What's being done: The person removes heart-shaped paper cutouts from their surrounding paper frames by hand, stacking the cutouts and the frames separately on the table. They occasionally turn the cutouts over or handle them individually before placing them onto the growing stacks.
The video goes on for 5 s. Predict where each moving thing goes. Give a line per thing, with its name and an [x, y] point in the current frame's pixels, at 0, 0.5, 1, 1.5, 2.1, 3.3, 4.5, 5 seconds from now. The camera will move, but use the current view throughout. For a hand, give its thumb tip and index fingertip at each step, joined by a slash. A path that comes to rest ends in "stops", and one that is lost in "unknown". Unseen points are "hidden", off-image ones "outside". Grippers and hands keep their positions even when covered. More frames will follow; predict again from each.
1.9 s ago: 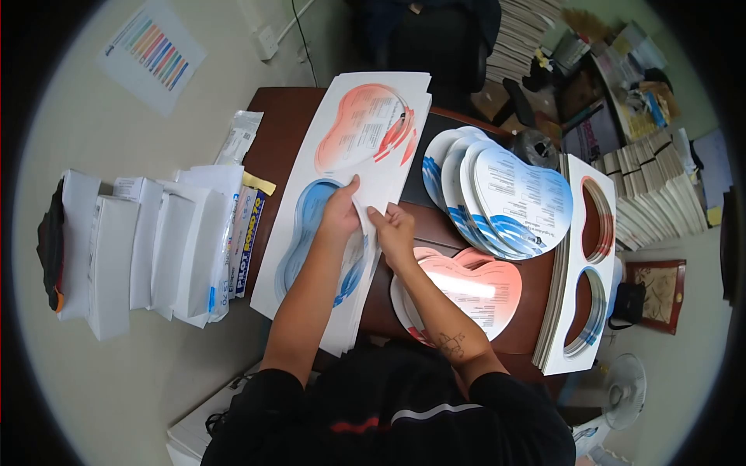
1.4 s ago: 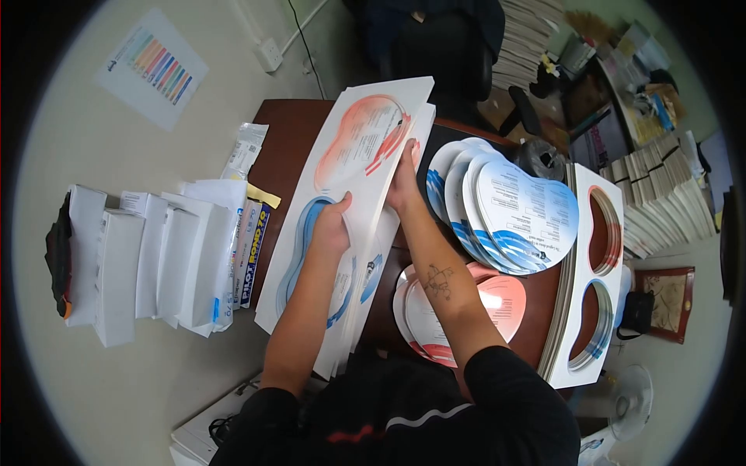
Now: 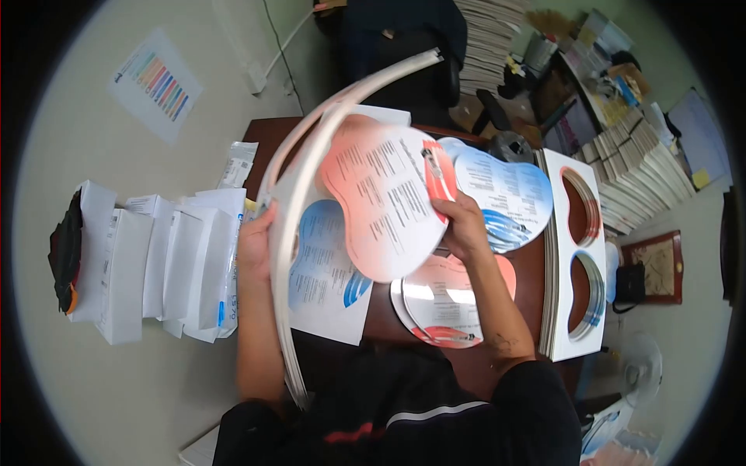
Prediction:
bunch of white die-cut paper frames: [291, 192] [274, 177] [320, 195] [463, 227] [636, 227] [585, 254] [574, 246] [574, 244]
bunch of red heart-shaped cutouts: [387, 196] [475, 312] [468, 302] stops
left hand: [276, 207]/[290, 201] [264, 196]/[284, 186] [311, 206]/[335, 197] [548, 312]/[543, 255] [676, 265]/[671, 253] [571, 366]/[577, 345] [566, 302]/[551, 287] [566, 302]/[559, 289]
right hand: [436, 202]/[426, 187] [491, 355]/[491, 339] [460, 341]/[451, 333] [491, 405]/[498, 334] [625, 335]/[626, 328] [581, 356]/[580, 341] [600, 288]/[610, 268] [603, 286]/[603, 273]

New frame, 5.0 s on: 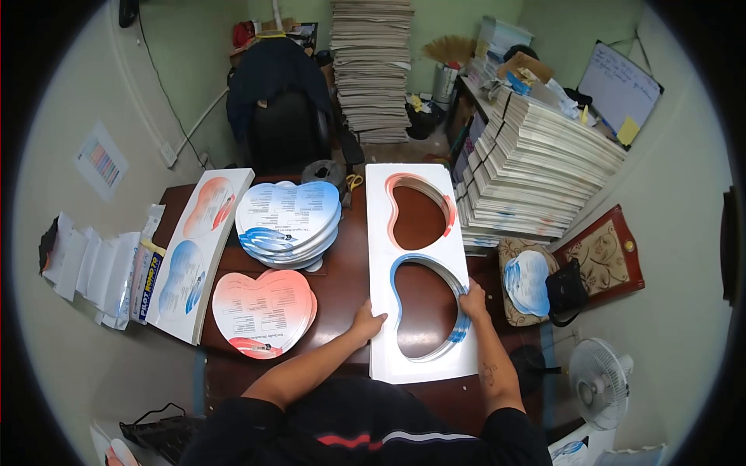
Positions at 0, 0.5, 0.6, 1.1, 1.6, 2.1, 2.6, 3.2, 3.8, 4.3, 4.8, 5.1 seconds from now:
bunch of white die-cut paper frames: [417, 253] [413, 253] [413, 252] [398, 251] stops
bunch of white die-cut paper frames: [196, 241] [196, 241] [196, 241] [189, 242] [191, 240] [191, 240] [183, 238] [183, 238] [181, 238] [179, 238] [167, 235] [167, 236]
bunch of blue heart-shaped cutouts: [183, 278] [183, 278] [183, 278] [182, 278] [186, 281] [186, 279] [177, 277] [180, 278] [178, 277] [177, 276] [166, 268] [169, 270]
bunch of red heart-shaped cutouts: [209, 206] [209, 206] [209, 206] [200, 209] [200, 209] [199, 209] [190, 207] [193, 207] [190, 208] [188, 208] [177, 209] [178, 210]
left hand: [386, 314]/[380, 301] [377, 343]/[373, 325] [341, 356]/[342, 346] [158, 291]/[153, 287] [158, 304]/[148, 297] [155, 300]/[149, 293] [144, 319]/[135, 311] [148, 308]/[154, 303] [143, 304]/[153, 300] [140, 303]/[150, 296] [133, 295]/[143, 287] [136, 296]/[145, 288]
right hand: [465, 292]/[463, 277] [455, 298]/[473, 272] [459, 297]/[478, 271] [244, 291]/[249, 271] [169, 312]/[180, 313] [173, 314]/[180, 315] [170, 302]/[173, 301] [175, 301]/[177, 297] [172, 302]/[173, 296] [173, 301]/[182, 295] [148, 297]/[138, 275] [152, 296]/[145, 280]

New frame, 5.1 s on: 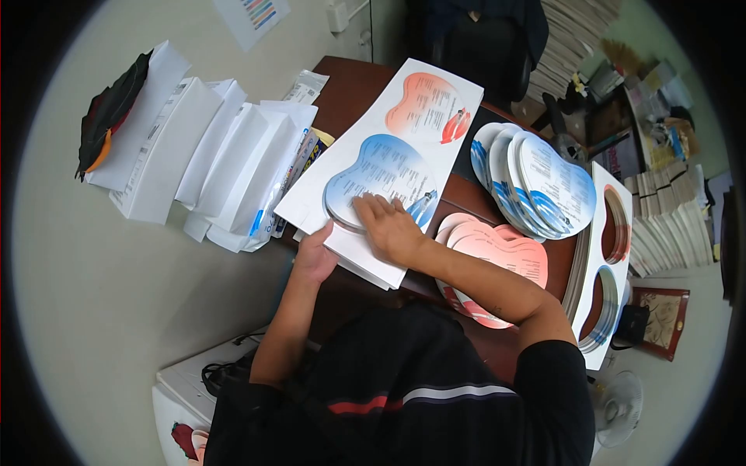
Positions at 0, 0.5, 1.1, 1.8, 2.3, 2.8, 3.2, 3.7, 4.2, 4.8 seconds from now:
bunch of white die-cut paper frames: [406, 140] [404, 143] [402, 141] [397, 143] [408, 144] [433, 144] stops
bunch of blue heart-shaped cutouts: [381, 184] [384, 181] [388, 177] [385, 183] [387, 189] [383, 187] [381, 190] [389, 199] [409, 214] [459, 220]
left hand: [329, 220]/[339, 205] [337, 218]/[344, 200] [341, 220]/[348, 203] [336, 232]/[344, 228] [346, 211]/[361, 210] [345, 210]/[350, 209] [343, 212]/[349, 212] [356, 223]/[360, 222] [323, 200]/[354, 204] [429, 193]/[417, 159]
right hand: [373, 229]/[363, 200] [375, 219]/[362, 191] [382, 215]/[374, 196] [381, 224]/[374, 206] [375, 240]/[369, 219] [432, 215]/[430, 218] [421, 218]/[416, 212] [413, 196]/[414, 196] [451, 221]/[445, 204] [512, 235]/[506, 218]

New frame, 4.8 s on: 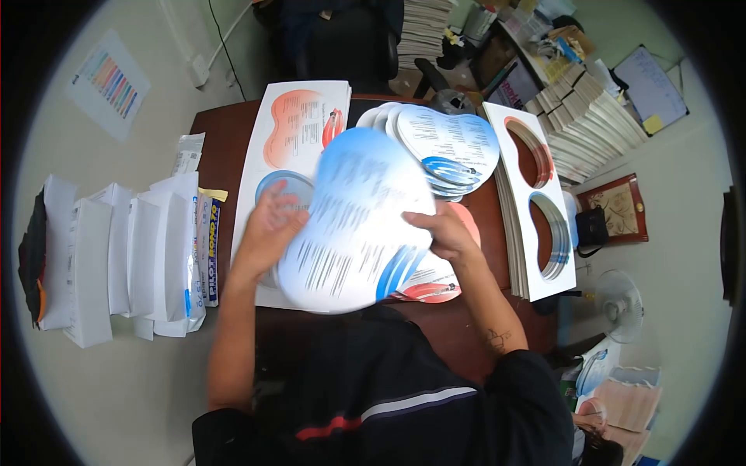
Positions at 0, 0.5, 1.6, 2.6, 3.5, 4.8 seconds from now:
bunch of white die-cut paper frames: [291, 172] [291, 172] [295, 162] [292, 155] [282, 139] [522, 338]
bunch of blue heart-shaped cutouts: [357, 221] [456, 133] [452, 145] stops
bunch of red heart-shaped cutouts: [301, 128] [301, 128] [301, 128] [293, 116] [277, 80] [532, 81]
left hand: [305, 215]/[287, 186] [277, 265]/[270, 252] [338, 229]/[330, 229] [270, 167]/[295, 174] [259, 131]/[272, 127] [485, 335]/[412, 271]
right hand: [407, 215]/[398, 200] [489, 164]/[486, 174] [343, 184]/[353, 183] [319, 158]/[316, 150] [306, 151]/[301, 136] [585, 206]/[552, 184]

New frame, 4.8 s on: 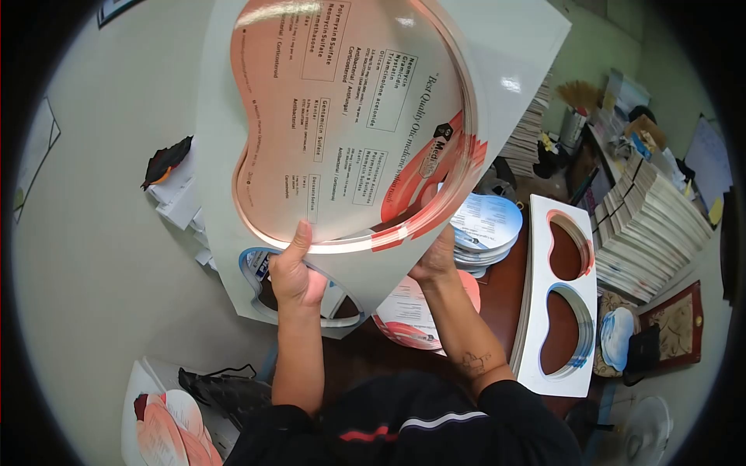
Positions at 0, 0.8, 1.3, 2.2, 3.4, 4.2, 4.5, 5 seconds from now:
bunch of white die-cut paper frames: [344, 266] [411, 385] [536, 378] [571, 288] stops
bunch of red heart-shaped cutouts: [347, 116] [461, 196] [611, 299] [657, 324] [542, 342] [537, 342] [544, 341] [552, 333]
left hand: [300, 220]/[297, 194] [387, 308]/[412, 293] [539, 292]/[554, 317] [567, 271]/[572, 276] [523, 360]/[517, 342] [525, 342]/[521, 334] [531, 344]/[529, 332] [550, 342]/[550, 338]
right hand: [431, 190]/[394, 173] [548, 297]/[568, 251] [655, 321]/[651, 301] [677, 335]/[674, 323] [577, 340]/[574, 341] [568, 341]/[562, 338] [579, 340]/[572, 334] [578, 334]/[567, 327]

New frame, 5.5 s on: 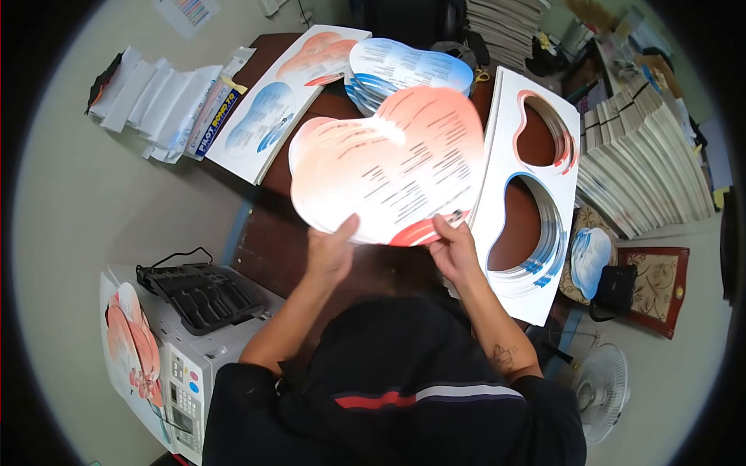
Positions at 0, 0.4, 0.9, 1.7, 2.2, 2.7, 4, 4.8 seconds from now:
bunch of red heart-shaped cutouts: [390, 169] [355, 191] [340, 162] [337, 160] [329, 155] [328, 159] [316, 149] [350, 143]
left hand: [355, 217]/[346, 193] [307, 193]/[304, 188] [288, 145]/[277, 147] [298, 135]/[301, 141] [293, 185]/[316, 208] [312, 168]/[323, 179] [309, 179]/[322, 188] [305, 143]/[320, 130]
right hand: [443, 213]/[436, 198] [409, 182]/[414, 173] [401, 150]/[419, 163] [389, 142]/[396, 157] [307, 121]/[331, 104] [308, 129]/[337, 129] [314, 138]/[333, 125] [367, 164]/[374, 145]

